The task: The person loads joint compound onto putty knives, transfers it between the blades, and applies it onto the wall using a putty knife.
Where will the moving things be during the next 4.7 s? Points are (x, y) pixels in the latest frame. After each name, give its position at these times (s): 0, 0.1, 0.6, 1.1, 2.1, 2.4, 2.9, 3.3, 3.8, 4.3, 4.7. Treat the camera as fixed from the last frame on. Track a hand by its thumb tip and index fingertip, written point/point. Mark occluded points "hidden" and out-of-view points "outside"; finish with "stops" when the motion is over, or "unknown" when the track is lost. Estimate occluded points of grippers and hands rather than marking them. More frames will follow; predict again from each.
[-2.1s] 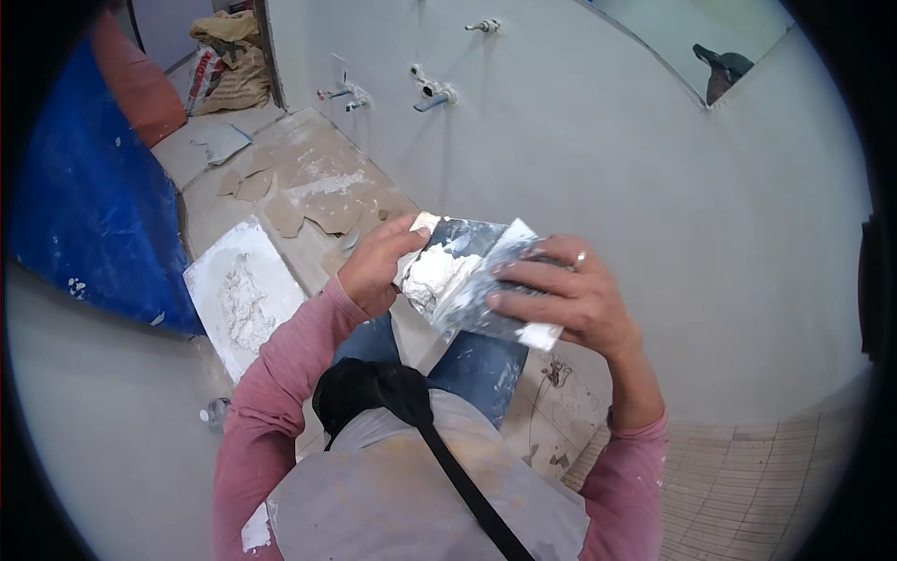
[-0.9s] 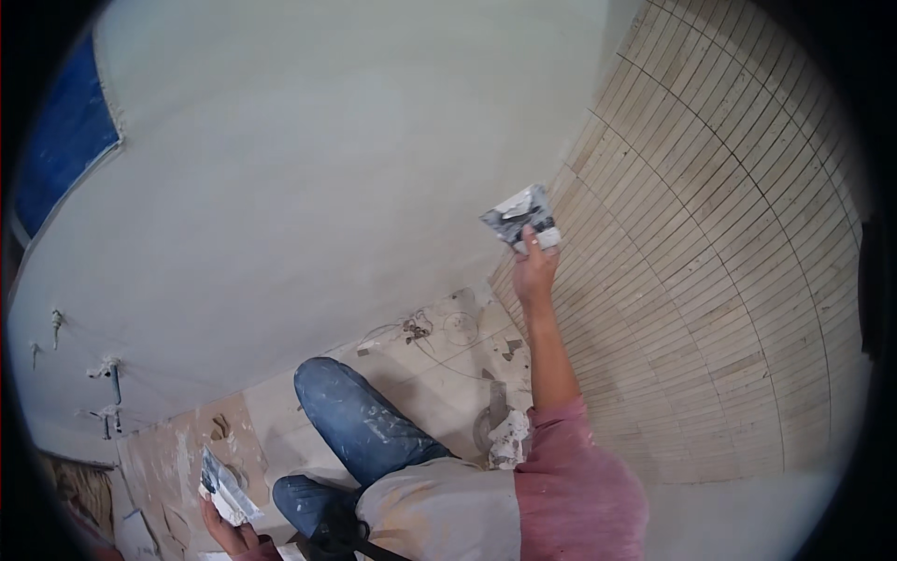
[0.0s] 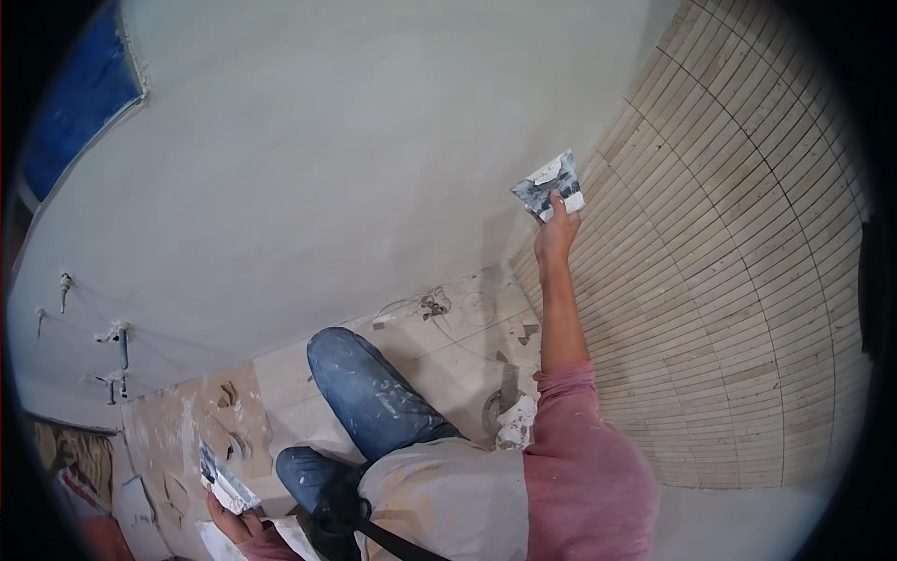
wide steel putty knife heaped with compound: (226, 481) (226, 483) (228, 483) (224, 500) (236, 485) (234, 486) (236, 483) stops
steel putty knife with white grip: (549, 188) (536, 197) (473, 214) (517, 75) (490, 186) (435, 238) (536, 48) (508, 127) (508, 93) (404, 245) (555, 103)
left hand: (216, 489)/(211, 477) (214, 493)/(212, 480) (219, 492)/(214, 480) (213, 508)/(209, 493) (221, 494)/(218, 480) (217, 494)/(216, 479) (219, 492)/(217, 479) stops
right hand: (555, 192)/(557, 182) (541, 202)/(542, 194) (482, 209)/(478, 208) (489, 69)/(507, 85) (495, 208)/(485, 175) (443, 259)/(445, 229) (547, 89)/(546, 47) (520, 151)/(506, 113) (523, 128)/(497, 87) (413, 265)/(411, 233) (551, 126)/(560, 98)

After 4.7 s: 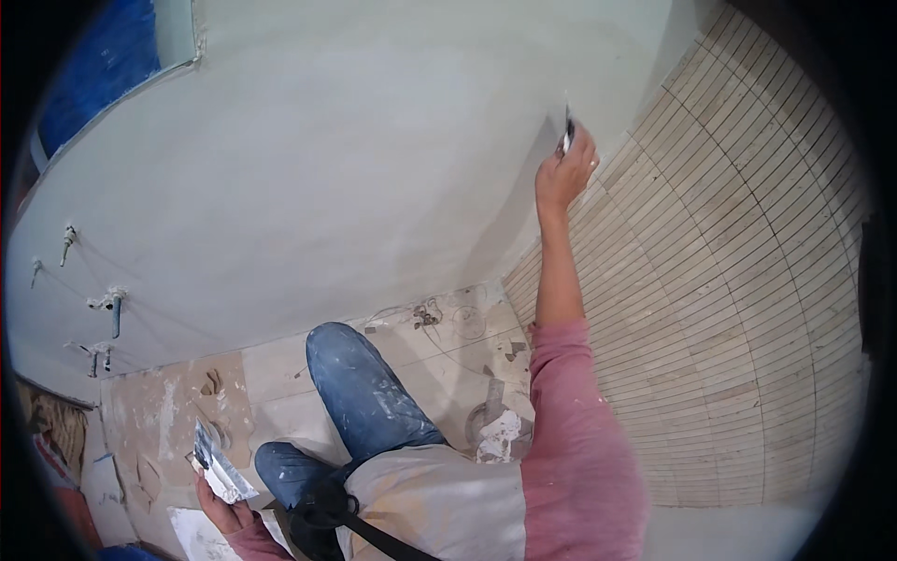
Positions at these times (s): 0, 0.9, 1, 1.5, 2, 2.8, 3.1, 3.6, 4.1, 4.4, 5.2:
wide steel putty knife heaped with compound: (220, 464) (215, 476) (214, 471) (216, 470) (220, 465) (220, 472) (241, 405) (225, 414) (244, 432) (245, 441) (223, 477)
steel putty knife with white grip: (568, 129) (549, 98) (487, 77) (595, 81) (530, 53) (411, 243) (344, 292) (266, 373) (268, 417) (259, 450) (375, 307)
left hand: (203, 472)/(202, 458) (197, 482)/(198, 469) (197, 478)/(198, 465) (200, 480)/(199, 464) (199, 474)/(200, 459) (200, 475)/(198, 457) (213, 417)/(212, 396) (198, 430)/(194, 409) (210, 428)/(215, 410) (221, 428)/(225, 407) (205, 482)/(207, 468)
right hand: (562, 150)/(573, 125) (536, 102)/(547, 103) (484, 101)/(504, 85) (584, 92)/(592, 85) (539, 86)/(527, 44) (413, 265)/(411, 233) (352, 306)/(353, 282) (300, 369)/(260, 375) (301, 414)/(279, 440) (292, 437)/(274, 468) (388, 306)/(375, 294)

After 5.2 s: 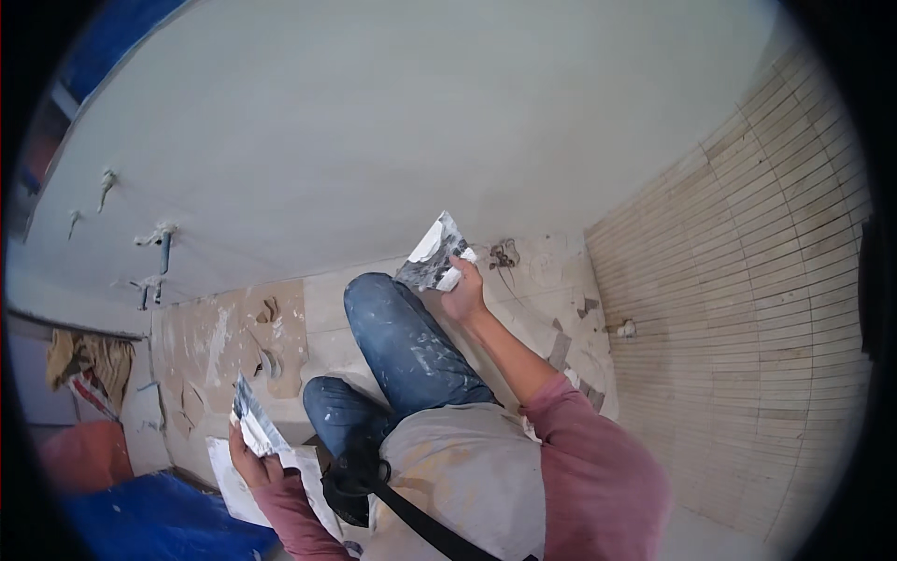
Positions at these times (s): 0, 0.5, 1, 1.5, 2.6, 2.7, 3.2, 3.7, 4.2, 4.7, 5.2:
steel putty knife with white grip: (437, 257) (459, 262) (453, 255) (453, 253) (421, 220) (441, 247) (461, 252) (457, 251) (461, 204) (439, 234) (450, 252)
left hand: (237, 424)/(241, 410) (239, 437)/(247, 428) (239, 432)/(249, 423) (241, 434)/(250, 424) (243, 434)/(250, 421) (246, 431)/(254, 419) stops
right hand: (452, 257)/(439, 242) (462, 264)/(463, 263) (455, 252)/(458, 255) (454, 247)/(455, 249) (424, 221)/(427, 217) (447, 242)/(447, 244) (466, 246)/(466, 249) (460, 242)/(459, 243) (464, 195)/(460, 197) (440, 235)/(438, 234) (455, 248)/(452, 249)

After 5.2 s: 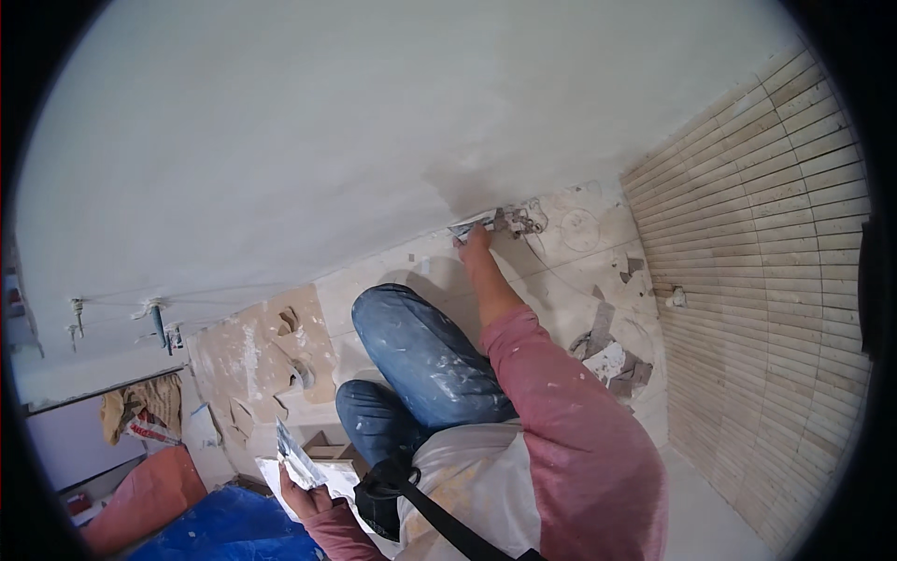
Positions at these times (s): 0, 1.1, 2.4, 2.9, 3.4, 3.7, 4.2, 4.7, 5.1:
wide steel putty knife heaped with compound: (297, 457) (279, 431) (322, 454) (335, 430) (331, 438) (294, 447) (277, 444) (272, 475) (284, 499)
steel putty knife with white grip: (474, 226) (292, 388) (262, 404) (300, 347) (304, 353) (342, 401) (289, 450) (316, 273) (373, 287)
left hand: (280, 465)/(285, 452) (263, 448)/(260, 429) (286, 454)/(281, 428) (301, 428)/(300, 402) (305, 432)/(311, 412) (276, 448)/(274, 432) (270, 465)/(261, 449) (268, 494)/(261, 480) (282, 508)/(277, 493)
right hand: (477, 221)/(475, 221) (315, 404)/(292, 378) (282, 409)/(276, 421) (323, 343)/(312, 356) (307, 339)/(294, 341) (326, 385)/(333, 378) (308, 464)/(284, 441) (337, 289)/(326, 276) (376, 284)/(385, 281)

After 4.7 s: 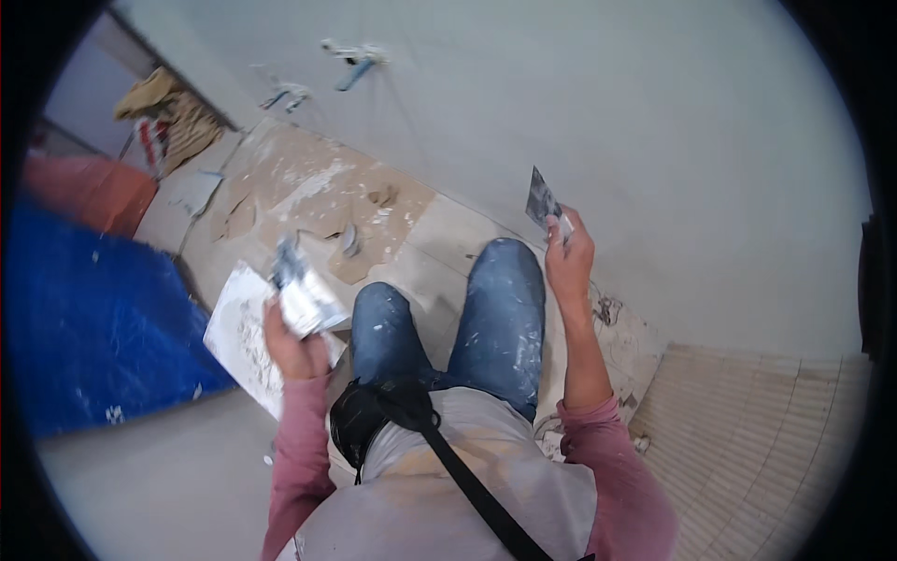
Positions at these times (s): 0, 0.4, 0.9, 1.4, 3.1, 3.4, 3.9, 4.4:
wide steel putty knife heaped with compound: (304, 289) (261, 318) (267, 306) (278, 298) (322, 295) (332, 294) (391, 297) (382, 302)
steel putty knife with white grip: (545, 205) (476, 243) (527, 267) (625, 381) (571, 364) (548, 357) (587, 291) (554, 346)
tangle of wire and debris: (605, 309) (605, 309) (605, 309) (616, 368) (632, 412) stops
left hand: (276, 301)/(286, 283) (251, 324)/(259, 307) (255, 312)/(265, 295) (266, 300)/(275, 284) (300, 298)/(310, 283) (310, 296)/(321, 280) (352, 282)/(367, 259) (347, 291)/(359, 266)
right hand: (548, 229)/(548, 214) (482, 244)/(487, 249) (533, 267)/(537, 272) (624, 374)/(617, 383) (562, 355)/(565, 350) (555, 357)/(552, 353) (601, 295)/(596, 277) (574, 368)/(555, 351)

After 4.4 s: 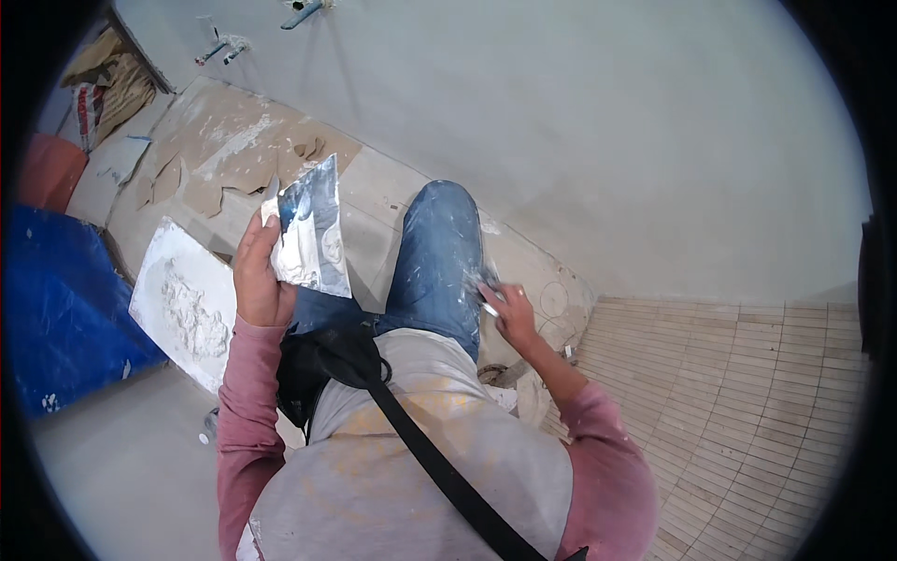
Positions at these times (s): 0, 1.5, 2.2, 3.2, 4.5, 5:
wide steel putty knife heaped with compound: (308, 231) (344, 236) (231, 262) (240, 262) (261, 248) (253, 252)
steel putty knife with white grip: (484, 288) (376, 269) (494, 247) (484, 226) (489, 232) (478, 225)
left hand: (272, 221)/(285, 196) (329, 219)/(347, 207) (215, 258)/(226, 245) (223, 258)/(236, 246) (242, 243)/(256, 233) (236, 244)/(250, 236)
right hand: (506, 310)/(485, 292) (430, 298)/(398, 285) (501, 256)/(496, 247) (491, 223)/(490, 224) (494, 234)/(490, 234) (484, 224)/(483, 222)

